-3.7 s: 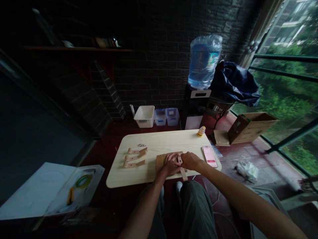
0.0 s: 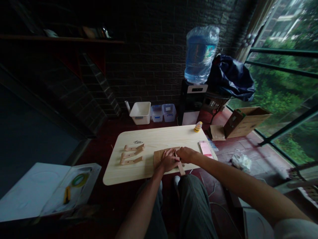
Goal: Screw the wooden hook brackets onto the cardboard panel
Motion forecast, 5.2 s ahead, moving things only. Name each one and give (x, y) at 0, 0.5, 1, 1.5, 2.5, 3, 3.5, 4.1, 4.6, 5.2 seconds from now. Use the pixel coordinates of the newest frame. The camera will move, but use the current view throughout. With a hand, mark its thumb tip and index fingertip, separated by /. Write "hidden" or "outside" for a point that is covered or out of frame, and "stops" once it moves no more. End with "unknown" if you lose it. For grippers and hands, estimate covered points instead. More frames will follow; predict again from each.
left hand: (179, 163)/(180, 161) (179, 164)/(180, 162) (179, 163)/(179, 163) (179, 164)/(180, 162) (177, 164)/(179, 162) (177, 160)/(179, 157) (176, 160)/(179, 153) (177, 162)/(179, 160) stops

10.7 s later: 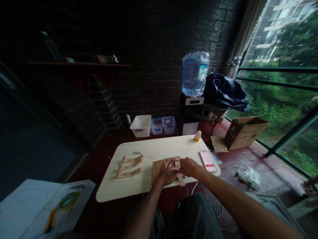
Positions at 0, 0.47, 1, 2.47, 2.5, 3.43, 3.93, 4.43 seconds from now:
right hand: (180, 169)/(182, 165) (180, 170)/(178, 166) (178, 170)/(179, 165) (180, 171)/(179, 165) (180, 171)/(179, 165) (180, 171)/(176, 162) (180, 170)/(179, 165) (180, 169)/(178, 166)

